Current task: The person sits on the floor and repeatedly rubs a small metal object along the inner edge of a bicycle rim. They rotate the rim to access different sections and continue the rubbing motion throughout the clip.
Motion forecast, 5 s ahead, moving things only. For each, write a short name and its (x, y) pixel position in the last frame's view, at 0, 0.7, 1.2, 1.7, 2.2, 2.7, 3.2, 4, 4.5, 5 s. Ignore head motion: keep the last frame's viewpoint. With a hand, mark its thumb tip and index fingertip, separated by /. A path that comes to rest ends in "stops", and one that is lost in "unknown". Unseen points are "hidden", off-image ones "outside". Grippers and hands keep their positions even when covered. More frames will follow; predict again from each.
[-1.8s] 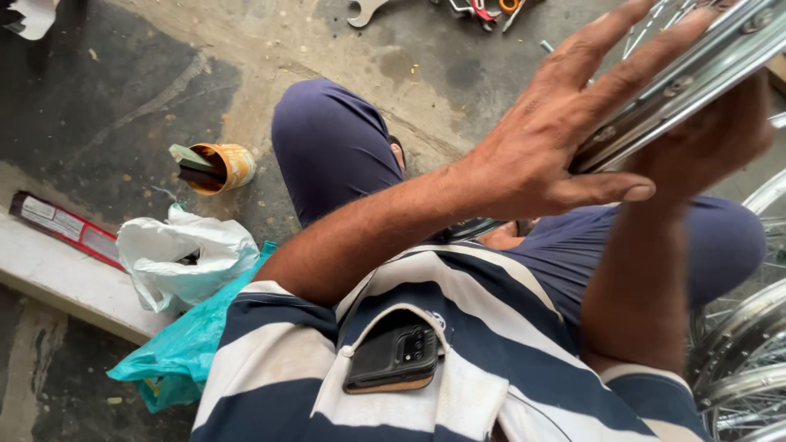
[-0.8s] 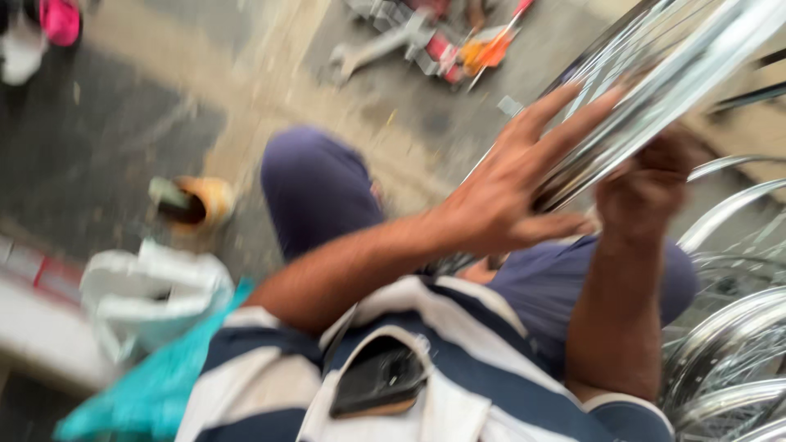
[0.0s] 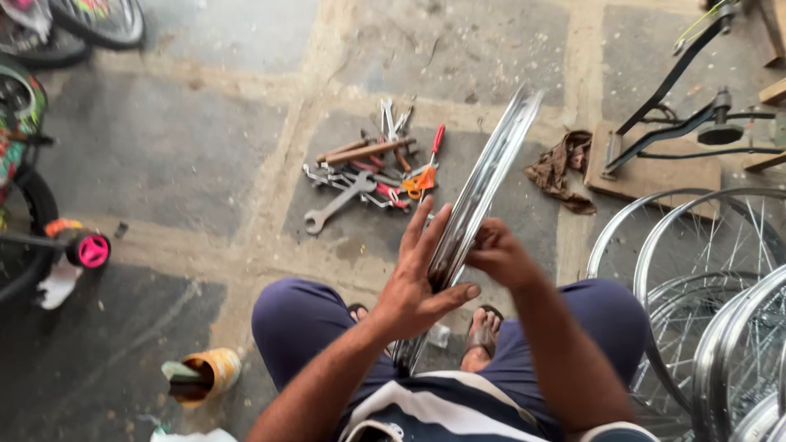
chrome spoked bicycle wheel rim: (469, 215) (475, 224) (469, 222) (460, 223) (460, 231) (462, 232) (464, 224) (466, 230) stops
left hand: (476, 294)/(443, 211) (483, 313)/(451, 218) (478, 306)/(443, 214) (464, 309)/(428, 223) (472, 262)/(455, 176) (452, 301)/(439, 218) (457, 300)/(436, 213) (456, 301)/(433, 213) (457, 307)/(432, 219) (450, 308)/(430, 219)
right hand: (463, 253)/(455, 231) (487, 252)/(473, 232) (452, 251)/(447, 238) (446, 258)/(440, 232) (480, 251)/(474, 238) (482, 241)/(477, 220) (453, 222)/(469, 228) (457, 234)/(465, 220) (447, 245)/(444, 226) (449, 244)/(474, 235)

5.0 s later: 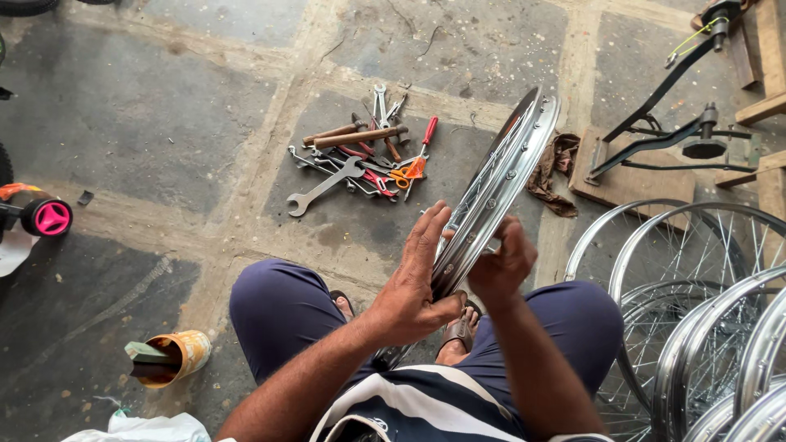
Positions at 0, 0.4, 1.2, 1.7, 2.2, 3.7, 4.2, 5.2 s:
chrome spoked bicycle wheel rim: (479, 221) (476, 219) (477, 224) (488, 211) (476, 219) (485, 238) (488, 223) (464, 223)
small metal spoke key: (491, 246) (495, 240) (504, 227) hidden hidden hidden (512, 224) (490, 234)
left hand: (454, 301)/(441, 210) (462, 300)/(446, 209) (466, 285)/(445, 225) (476, 288)/(446, 213) unknown
right hand: (455, 237)/(482, 230) (493, 244)/(489, 229) (510, 245)/(515, 231) (513, 227)/(499, 218) (501, 217)/(497, 191) (498, 211)/(500, 174) (480, 206)/(502, 190) (459, 220)/(468, 211)

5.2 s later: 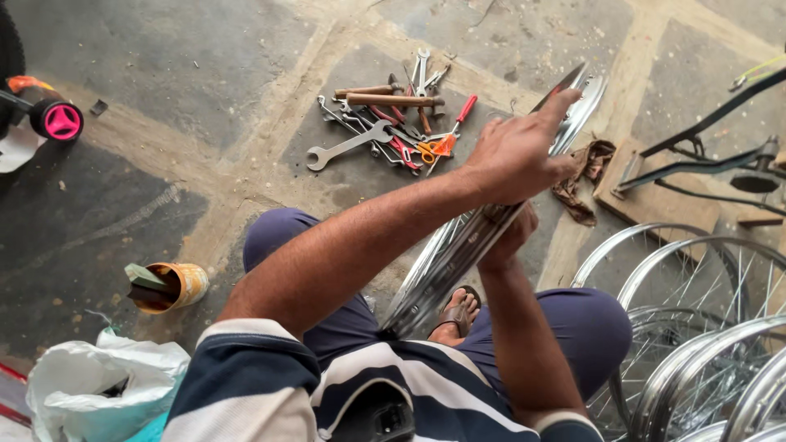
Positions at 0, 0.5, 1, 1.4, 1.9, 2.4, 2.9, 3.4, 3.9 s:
chrome spoked bicycle wheel rim: (491, 209) (485, 212) (488, 232) (486, 236) (484, 222) (510, 187) (500, 200) (504, 191) (502, 192)
small metal spoke key: (517, 224) (505, 227) (502, 226) (500, 226) (497, 226) (497, 227) (498, 227) (498, 228) (510, 220)
left hand: (569, 164)/(574, 84) (557, 172)/(565, 97) (563, 192)/(573, 120) (560, 195)/(571, 126) (555, 181)/(567, 109) (440, 312)/(439, 234) (467, 270)/(476, 188) (477, 277)/(471, 193) (483, 286)/(471, 193)
right hand: (486, 205)/(497, 198) (487, 213)/(503, 206) (497, 240)/(500, 207) (485, 235)/(489, 219) (484, 233)/(487, 199) (523, 200)/(521, 192) (499, 205)/(490, 201) (474, 222)/(492, 208) (478, 219)/(490, 196)

